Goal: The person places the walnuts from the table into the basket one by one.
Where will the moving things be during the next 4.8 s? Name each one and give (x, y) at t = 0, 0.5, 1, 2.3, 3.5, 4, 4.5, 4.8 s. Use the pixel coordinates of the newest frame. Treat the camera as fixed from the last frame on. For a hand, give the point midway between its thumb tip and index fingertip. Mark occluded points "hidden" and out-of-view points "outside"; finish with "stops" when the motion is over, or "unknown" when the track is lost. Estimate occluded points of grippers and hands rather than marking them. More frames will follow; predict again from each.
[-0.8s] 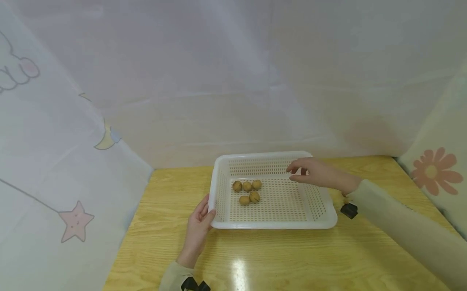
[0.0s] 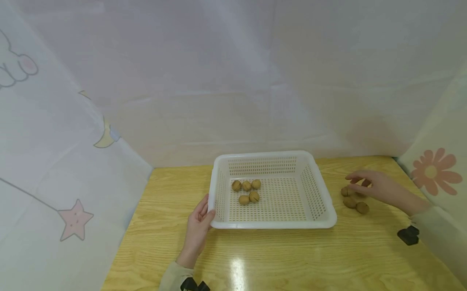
brown walnut: (363, 192) (363, 192) (361, 192) (345, 176) (279, 168) (264, 178) (262, 189) (262, 189)
right hand: (353, 185) (368, 189) (366, 191) (348, 179) (283, 171) (268, 181) (266, 190) (264, 189)

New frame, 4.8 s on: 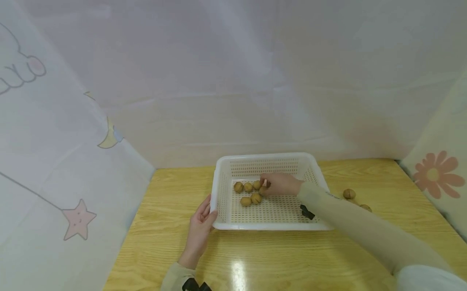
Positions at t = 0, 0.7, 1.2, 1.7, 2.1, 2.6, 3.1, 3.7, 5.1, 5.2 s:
brown walnut: (350, 194) (350, 194) (350, 194) (350, 194) (350, 193) (350, 190) (346, 181) (313, 169) (266, 184) (266, 185)
right hand: (266, 191) (293, 177) (338, 180) (353, 188) (355, 191) (354, 189) (350, 181) (316, 171) (270, 184) (270, 184)

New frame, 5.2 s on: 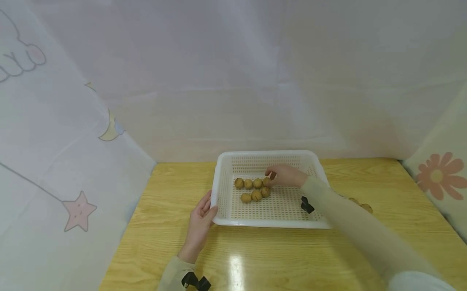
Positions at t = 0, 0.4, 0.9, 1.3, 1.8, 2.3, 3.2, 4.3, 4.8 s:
brown walnut: (366, 209) (366, 209) (366, 209) (366, 209) (366, 209) (366, 209) (365, 212) (354, 192) (324, 178)
right hand: (271, 181) (283, 175) (308, 176) (333, 183) (360, 198) (371, 208) (370, 213) (359, 195) (327, 180)

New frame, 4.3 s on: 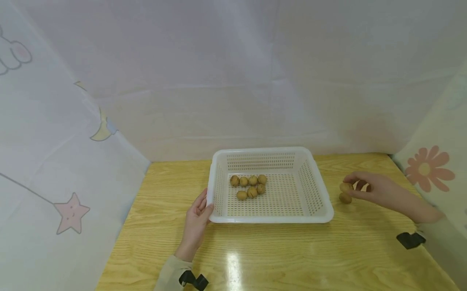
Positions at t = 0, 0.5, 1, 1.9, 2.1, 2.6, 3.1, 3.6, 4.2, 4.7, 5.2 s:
brown walnut: (347, 188) (318, 174) (285, 169) (270, 184) stops
right hand: (352, 190) (321, 176) (288, 173) (273, 186) (272, 186) (273, 183) (286, 176) (316, 179) (344, 191) (349, 198) (349, 200)

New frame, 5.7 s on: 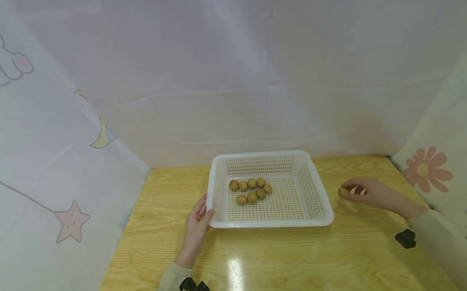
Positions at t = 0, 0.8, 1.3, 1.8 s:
brown walnut: (344, 192) (292, 167) (271, 173) (270, 182)
right hand: (349, 194) (296, 170) (274, 175) (274, 183)

